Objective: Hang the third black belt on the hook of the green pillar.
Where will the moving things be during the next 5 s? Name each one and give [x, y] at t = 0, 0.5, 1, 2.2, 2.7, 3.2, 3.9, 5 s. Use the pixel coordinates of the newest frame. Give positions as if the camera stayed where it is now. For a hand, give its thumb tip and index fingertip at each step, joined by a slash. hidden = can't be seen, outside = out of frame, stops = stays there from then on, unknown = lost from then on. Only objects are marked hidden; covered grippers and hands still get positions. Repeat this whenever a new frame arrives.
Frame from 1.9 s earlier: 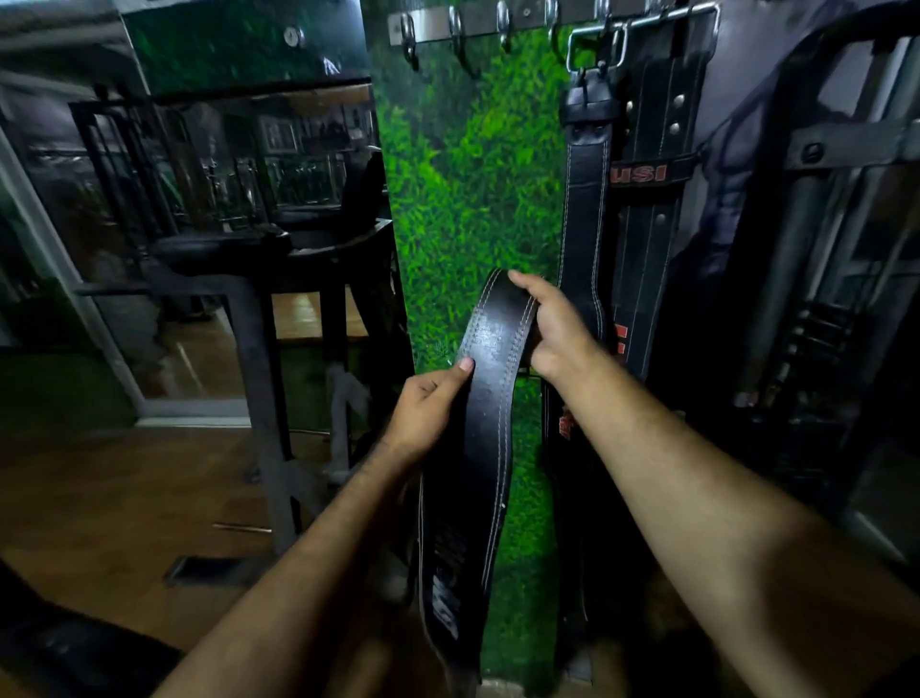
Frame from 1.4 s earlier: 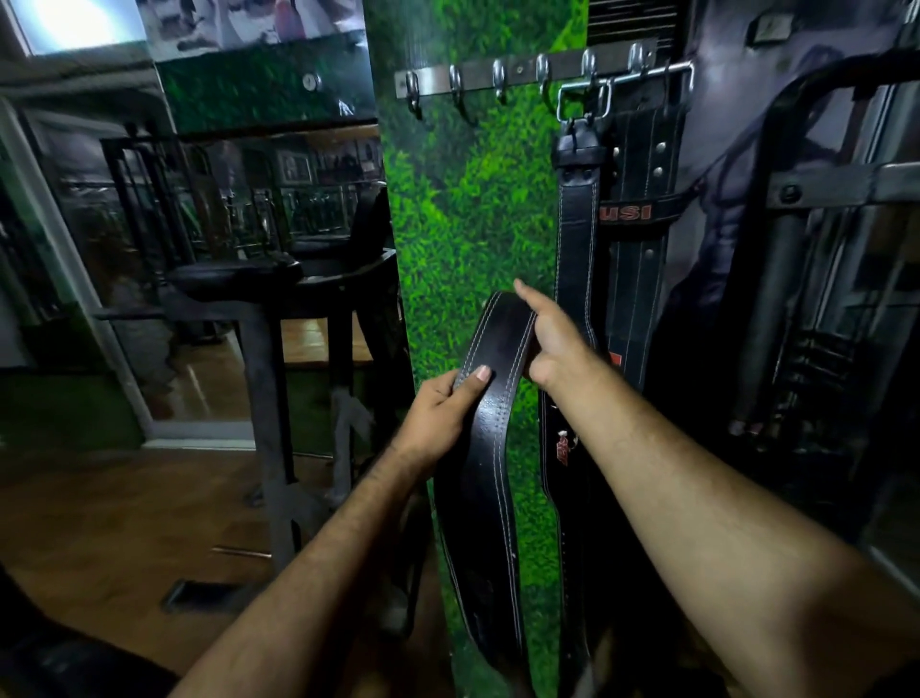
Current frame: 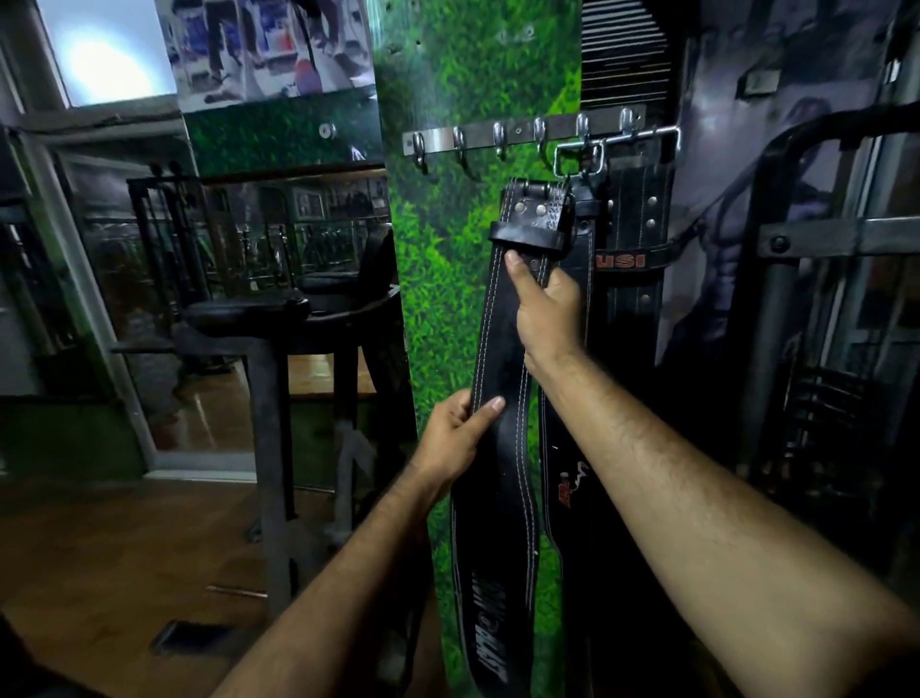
black Iron Blast lifting belt: [496, 561] [455, 562] [488, 589] [482, 579] [469, 586] [467, 607] [460, 640] [547, 542]
left hand: [501, 402]/[499, 416] [484, 430]/[481, 430] [489, 432]/[495, 435] [434, 328]/[439, 357] [446, 339]/[449, 363] [440, 376]/[445, 383] [460, 436]/[452, 448] [503, 261]/[515, 278]
right hand: [510, 257]/[509, 267] [499, 276]/[499, 296] [499, 273]/[502, 300] [454, 459]/[491, 470] [437, 436]/[451, 436] [491, 415]/[485, 424] [477, 376]/[473, 382] [525, 249]/[523, 273]

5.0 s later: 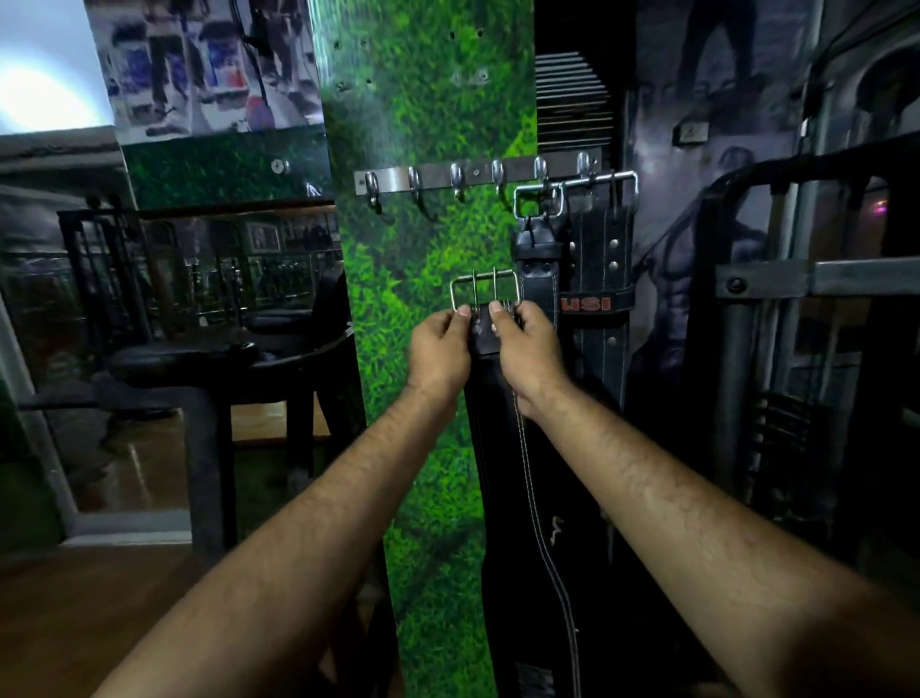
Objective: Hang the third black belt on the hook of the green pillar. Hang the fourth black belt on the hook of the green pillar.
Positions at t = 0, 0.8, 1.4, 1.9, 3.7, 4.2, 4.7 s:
black Iron Blast lifting belt: [525, 612] [461, 520] [541, 556] [500, 560] outside stops
left hand: [465, 307]/[479, 325] [477, 204]/[481, 230] [496, 298]/[501, 297] [500, 415]/[503, 416] outside unknown
right hand: [488, 296]/[487, 321] [499, 209]/[502, 238] [509, 303]/[519, 337] [500, 427]/[503, 431] outside unknown

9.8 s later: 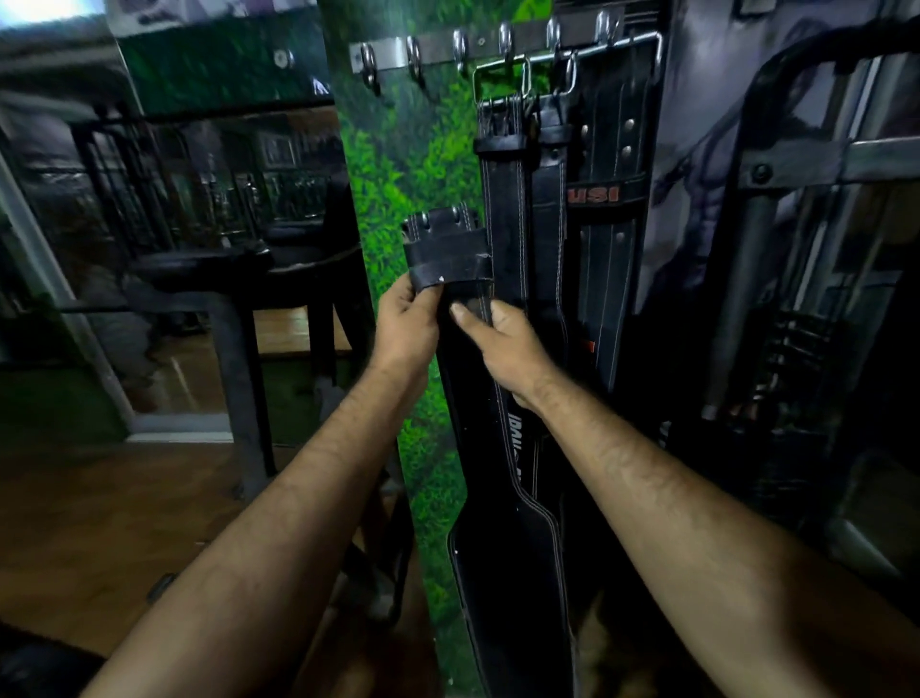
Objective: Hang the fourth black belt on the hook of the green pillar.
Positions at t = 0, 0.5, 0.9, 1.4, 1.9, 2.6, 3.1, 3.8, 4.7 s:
wide black USI leather lifting belt: [510, 612] [453, 517] [446, 480] [414, 501] [412, 485] [413, 505] [401, 508] [425, 558] [312, 536]
left hand: [440, 285]/[452, 269] [388, 189]/[395, 184] [354, 146]/[357, 137] [362, 126]/[367, 116] [418, 231]/[425, 234] [419, 370]/[433, 341] [377, 277]/[393, 262] [352, 170]/[362, 184] [319, 226]/[317, 210]
right hand: [448, 308]/[447, 325] [417, 363]/[440, 378] [414, 390]/[453, 396] [377, 237]/[400, 260] [421, 133]/[442, 189] [414, 185]/[433, 230] [410, 181]/[438, 226] [384, 231]/[397, 271] [375, 250]/[358, 221]

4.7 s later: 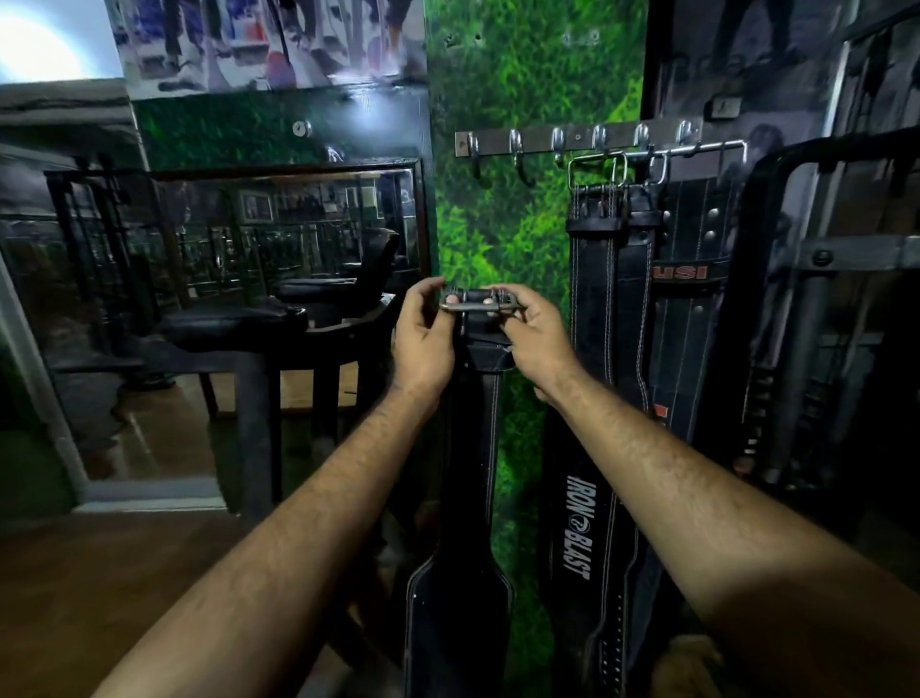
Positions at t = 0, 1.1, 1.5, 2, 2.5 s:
wide black USI leather lifting belt: [457, 640] [522, 481] [513, 407] [534, 417] [538, 489]
left hand: [452, 299]/[448, 283] [499, 226]/[511, 232] [494, 155]/[501, 177] [501, 232]/[495, 221] [523, 340]/[520, 359]
right hand: [497, 322]/[483, 294] [528, 218]/[528, 252] [526, 162]/[539, 194] [542, 227]/[531, 233] [526, 351]/[535, 381]

